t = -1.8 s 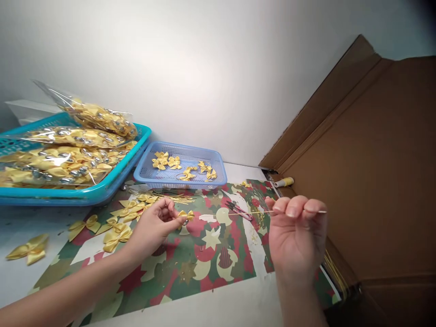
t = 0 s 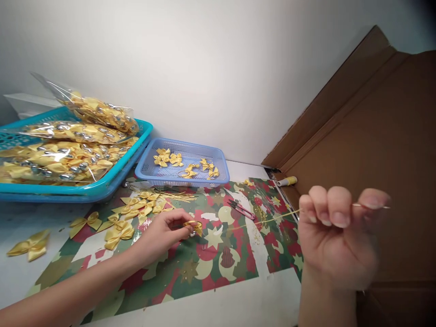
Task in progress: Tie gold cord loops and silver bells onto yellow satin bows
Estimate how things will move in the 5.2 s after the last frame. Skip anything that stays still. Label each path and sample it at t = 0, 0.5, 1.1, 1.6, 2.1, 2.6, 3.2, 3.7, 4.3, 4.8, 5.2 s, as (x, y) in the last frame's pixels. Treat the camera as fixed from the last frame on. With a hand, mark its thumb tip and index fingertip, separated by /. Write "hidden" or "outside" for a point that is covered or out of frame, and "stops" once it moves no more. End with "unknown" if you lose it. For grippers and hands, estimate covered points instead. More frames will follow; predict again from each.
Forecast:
yellow satin bow with bell and gold loop: (195, 227) (197, 229) (200, 232) stops
needle with yellow thread: (364, 205) (209, 224) (208, 230) (206, 234) (204, 235) hidden hidden hidden hidden hidden hidden
left hand: (198, 226)/(195, 230) (198, 235)/(202, 230) (200, 231)/(195, 233) (201, 237)/(200, 238) (198, 233)/(193, 238) (199, 230)/(200, 233) (201, 237)/(200, 231) (201, 235)/(199, 232) (200, 234)/(198, 232) (202, 233)/(195, 238) (201, 233)/(194, 240)
right hand: (352, 203)/(373, 213) (213, 225)/(208, 227) (212, 226)/(208, 238) (204, 231)/(203, 238) (207, 235)/(206, 242) (207, 242)/(207, 254) (206, 243)/(206, 256) (206, 242)/(204, 253) (205, 241)/(202, 251) (206, 239)/(204, 251) (205, 242)/(206, 253)

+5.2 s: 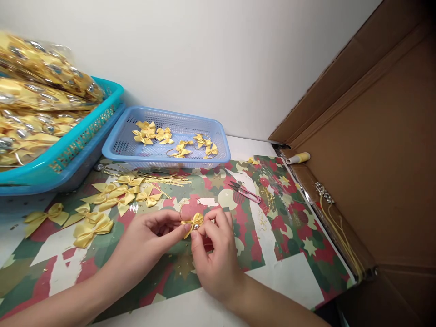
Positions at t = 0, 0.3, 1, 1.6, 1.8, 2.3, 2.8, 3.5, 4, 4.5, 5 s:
needle with yellow thread: hidden hidden hidden (192, 228) (192, 227) (193, 228) (192, 227) (202, 219) (204, 224) (201, 228) (200, 228)
left hand: (194, 225)/(186, 232) (193, 226)/(187, 232) (191, 225)/(187, 232) (175, 236)/(174, 244) (181, 241)/(178, 242) (193, 230)/(180, 241) (192, 222)/(181, 238) (192, 217)/(185, 233) (194, 222)/(188, 238) (194, 223)/(189, 241) (195, 223)/(188, 242)
right hand: (200, 233)/(202, 247) (199, 233)/(203, 246) (201, 229)/(200, 244) (197, 232)/(198, 244) (198, 231)/(198, 244) (199, 226)/(194, 242) (194, 230)/(193, 244) (211, 231)/(214, 247) (207, 236)/(210, 249) (203, 238)/(209, 250) (203, 237)/(208, 249)

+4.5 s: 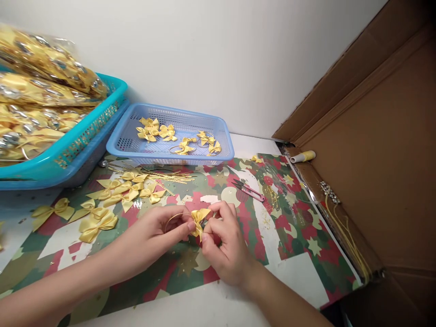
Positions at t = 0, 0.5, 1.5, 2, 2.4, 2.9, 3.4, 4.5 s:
yellow satin bow with bell and gold loop: (198, 220) (198, 220) (198, 217) (198, 216) (197, 219) (194, 211) (200, 212) (197, 213)
left hand: (197, 220)/(192, 238) (198, 220)/(191, 239) (196, 222)/(190, 235) (198, 220)/(190, 237) (200, 228)/(185, 242) (196, 218)/(183, 235) (198, 217)/(195, 228) (197, 216)/(188, 231)
right hand: (206, 236)/(212, 248) (206, 234)/(212, 247) (203, 230)/(207, 243) (200, 228)/(205, 242) (197, 228)/(203, 245) (205, 225)/(199, 234) (203, 222)/(198, 229) (209, 219)/(202, 220)

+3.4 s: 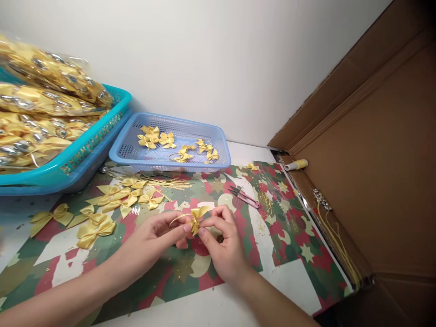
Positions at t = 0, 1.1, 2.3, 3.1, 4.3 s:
yellow satin bow with bell and gold loop: (197, 218) (195, 219) (193, 221) (193, 229) (192, 227)
needle with yellow thread: (200, 226) (198, 224) (212, 219) (212, 216) (227, 219)
left hand: (196, 224)/(192, 234) (194, 223)/(185, 237) (194, 223)/(176, 239) (191, 234)/(175, 242) (187, 232)/(174, 238)
right hand: (200, 228)/(195, 236) (206, 225)/(199, 226) (217, 224)/(231, 220) (216, 215)/(212, 219) (242, 211)/(236, 218)

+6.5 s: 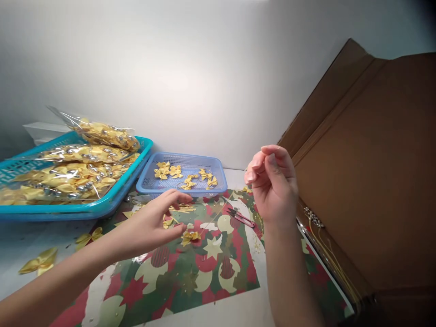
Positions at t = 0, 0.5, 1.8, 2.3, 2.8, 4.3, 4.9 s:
yellow satin bow with bell and gold loop: (191, 237) (198, 217) (198, 225) (203, 223) (193, 223) (216, 227) (216, 225)
needle with yellow thread: (262, 156) (223, 158) (193, 183) (198, 193) (202, 198) (202, 195) (213, 184)
left hand: (190, 224)/(194, 203) (183, 148)/(183, 160) (194, 185)/(195, 197) (200, 193)/(205, 209) (204, 200)/(202, 215) (201, 194)/(193, 202) (208, 209)/(206, 204)
right hand: (265, 154)/(262, 152) (235, 149)/(230, 152) (195, 185)/(186, 174) (201, 192)/(198, 197) (201, 197)/(203, 202) (204, 202)/(201, 196) (211, 178)/(214, 180)

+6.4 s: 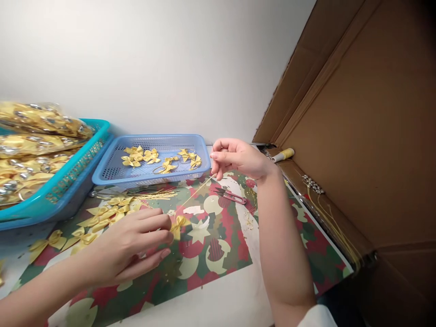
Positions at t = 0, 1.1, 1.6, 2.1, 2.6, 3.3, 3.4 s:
yellow satin bow with bell and gold loop: (178, 225) (170, 222) (175, 220) (177, 215) stops
needle with yellow thread: (212, 174) (205, 179) (205, 169) (204, 173) (208, 172) (213, 169) (212, 166)
left hand: (165, 241)/(167, 250) (159, 247)/(155, 247) (159, 220)/(150, 232) (172, 209)/(170, 220) (180, 206)/(181, 212) (179, 197)/(177, 206) (178, 194)/(176, 202)
right hand: (207, 158)/(215, 159) (201, 165)/(204, 167) (206, 152)/(210, 155) (202, 158)/(205, 160) (207, 157)/(210, 159) (212, 158)/(215, 160) (210, 156)/(214, 158)

